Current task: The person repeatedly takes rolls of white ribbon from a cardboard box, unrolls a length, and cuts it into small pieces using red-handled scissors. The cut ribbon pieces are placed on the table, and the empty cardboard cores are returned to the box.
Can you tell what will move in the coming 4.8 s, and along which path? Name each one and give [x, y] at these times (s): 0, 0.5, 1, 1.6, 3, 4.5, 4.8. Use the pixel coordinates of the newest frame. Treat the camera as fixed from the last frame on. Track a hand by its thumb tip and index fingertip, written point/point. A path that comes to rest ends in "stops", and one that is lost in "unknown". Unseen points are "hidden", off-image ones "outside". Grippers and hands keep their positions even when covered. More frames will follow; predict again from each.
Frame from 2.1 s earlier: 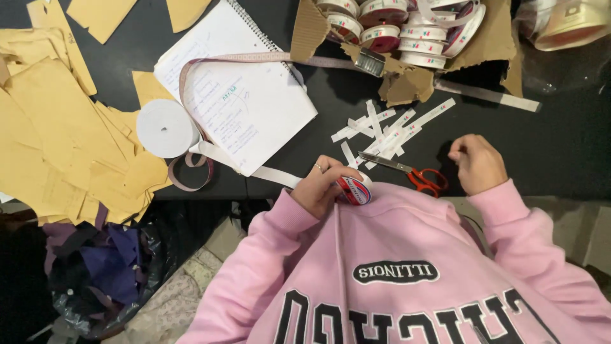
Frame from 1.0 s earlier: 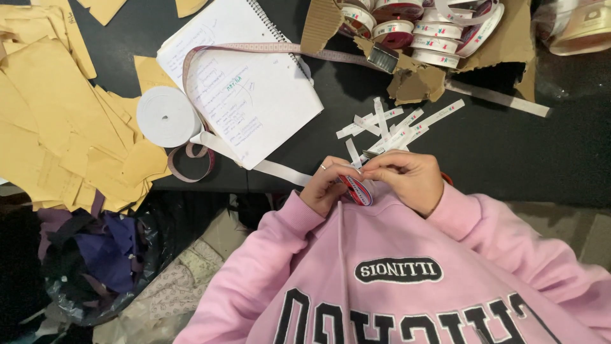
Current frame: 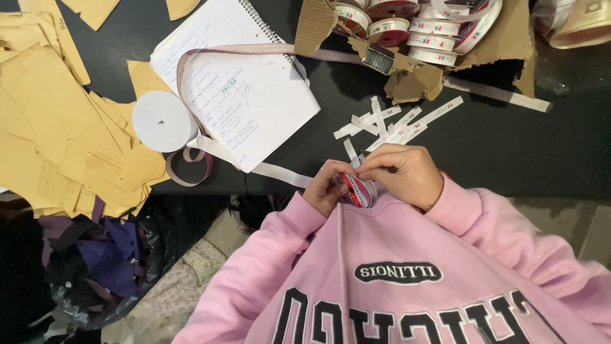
ribbon spool with red label: [357, 190] [361, 192] [361, 173] outside hidden hidden hidden
red-handled scissors: [419, 168] [419, 168] [419, 168] [419, 168] [514, 152] [531, 150] [531, 150]
left hand: [345, 187]/[351, 173] [350, 188]/[357, 178] [350, 175]/[354, 160] [345, 141]/[341, 133] [344, 153]/[339, 145] [381, 171]/[387, 171] [383, 160]/[380, 153]
right hand: [366, 177]/[360, 170] [371, 179]/[367, 172] [384, 175]/[372, 154] outside [537, 175]/[532, 150] [425, 171]/[424, 162] [413, 173]/[415, 165]

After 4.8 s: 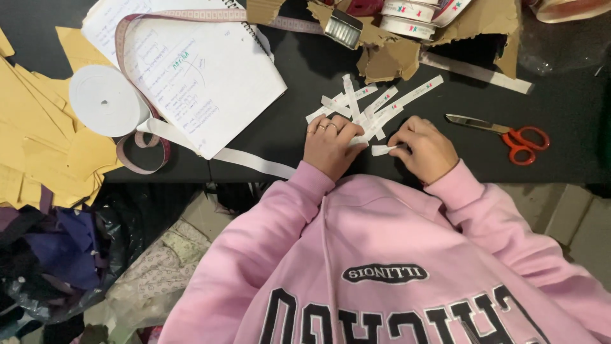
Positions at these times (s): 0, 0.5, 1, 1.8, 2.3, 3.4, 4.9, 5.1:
bunch of cut white ribbon strips: [370, 110] [379, 119] [380, 121] [390, 120] [387, 140] [393, 144] [379, 144] [382, 144]
left hand: [361, 142]/[358, 135] [375, 110]/[367, 103] [365, 114]/[359, 108] [398, 139]/[393, 130] [379, 154]/[376, 142] [371, 136]/[363, 131] [362, 142]/[353, 138] [334, 108]/[326, 100]
right hand: [392, 155]/[393, 147] [387, 119]/[393, 108] [407, 155]/[404, 149] [409, 129]/[398, 121] [395, 149]/[400, 142] [399, 154]/[398, 134] [394, 145]/[400, 139] [395, 133]/[399, 127]

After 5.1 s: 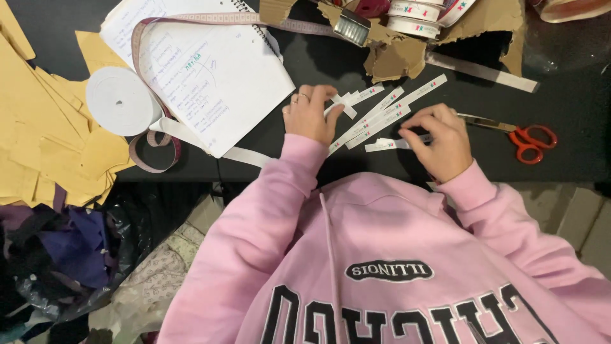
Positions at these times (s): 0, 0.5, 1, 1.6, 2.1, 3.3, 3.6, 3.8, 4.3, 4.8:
bunch of cut white ribbon strips: [390, 144] [388, 142] [396, 144] [403, 145] [396, 145] [386, 145] [393, 150] [399, 147] [408, 149] [396, 150]
left hand: [342, 108]/[334, 100] [364, 114]/[361, 111] [387, 151]/[386, 149] [392, 152]/[390, 155] [383, 149]/[386, 141] [332, 109]/[327, 106] [356, 116]/[352, 112] [383, 142]/[381, 135] [406, 153]/[400, 142] [389, 155]/[381, 146]
right hand: [402, 134]/[407, 128] [383, 102]/[367, 100] [404, 145]/[404, 138] [411, 146]/[412, 139] [403, 155]/[404, 138] [404, 121]/[404, 118] [420, 153]/[420, 149] [426, 149]/[429, 145] [414, 152]/[412, 140] [407, 153]/[414, 148]

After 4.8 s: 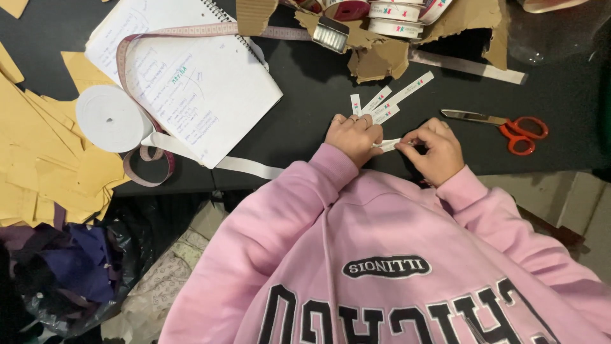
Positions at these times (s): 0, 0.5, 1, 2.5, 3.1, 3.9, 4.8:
left hand: [382, 151]/[373, 142] [367, 117]/[349, 107] [388, 138]/[385, 116] [347, 124]/[343, 117] [352, 124]/[348, 128] [374, 149]/[367, 133] [297, 136]/[293, 133]
right hand: [400, 148]/[406, 143] [401, 146]/[410, 142] [399, 138]/[404, 124] [383, 105]/[386, 98] [379, 120]/[380, 115] [398, 148]/[402, 134] [405, 144]/[406, 142]

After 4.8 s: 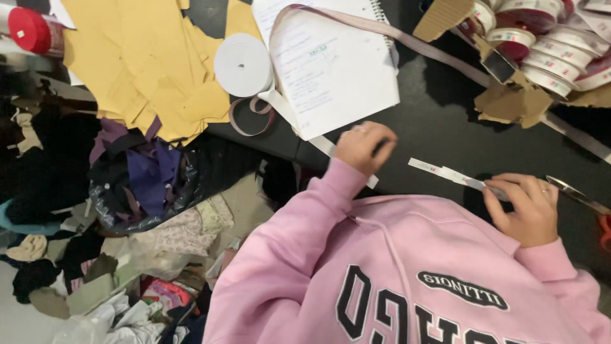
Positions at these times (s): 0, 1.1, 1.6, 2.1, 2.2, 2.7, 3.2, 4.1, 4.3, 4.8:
bunch of cut white ribbon strips: [460, 178] [457, 174] [456, 180] [451, 185] [451, 185] [451, 185] [451, 185] [475, 191] [478, 188] [475, 186]
spiral notebook: [329, 59] [316, 36] [304, 11] stops
masking tape roll: hidden hidden [297, 80] [418, 142] [413, 151] [425, 153] [405, 156] [359, 109] stops
left hand: [393, 144]/[391, 140] [368, 134]/[340, 97] [320, 101]/[305, 93] [410, 170]/[407, 158] [421, 181]/[418, 166] [442, 188]/[441, 173] [433, 163]/[439, 157] [462, 189]/[463, 180] [474, 191]/[468, 179] [458, 183]/[459, 180]
right hand: [487, 191]/[490, 190] [475, 174]/[479, 165] [475, 176]/[478, 164] [445, 169]/[449, 147] [448, 168]/[454, 148] [467, 173]/[475, 166] [493, 159]/[496, 160] [467, 204]/[483, 191] [468, 195]/[485, 186] [467, 193]/[480, 183]

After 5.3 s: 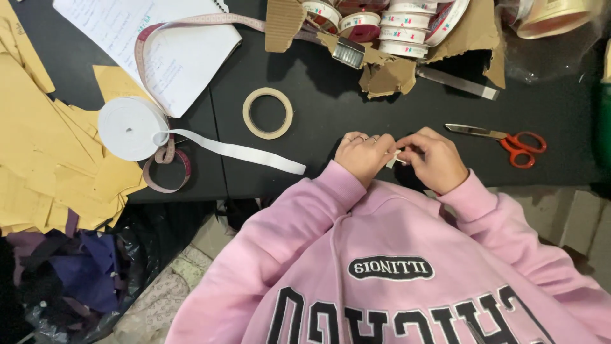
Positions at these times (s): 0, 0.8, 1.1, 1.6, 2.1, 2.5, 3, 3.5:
bunch of cut white ribbon strips: [396, 155] [385, 148] [374, 138] [388, 139] [392, 149] [362, 152] [273, 224] [242, 254]
left hand: [394, 152]/[383, 149] [377, 154]/[377, 144] [370, 147]/[370, 136] [377, 151]/[377, 140] [384, 160]/[389, 154] [355, 172]/[354, 161] [287, 229]/[282, 227] [248, 244]/[241, 244]
right hand: [401, 154]/[398, 145] [405, 137]/[396, 147] [422, 137]/[434, 134] [394, 149]/[394, 144] [396, 145]/[403, 133] [369, 151]/[367, 139] [294, 208]/[293, 202] [283, 236]/[278, 226]

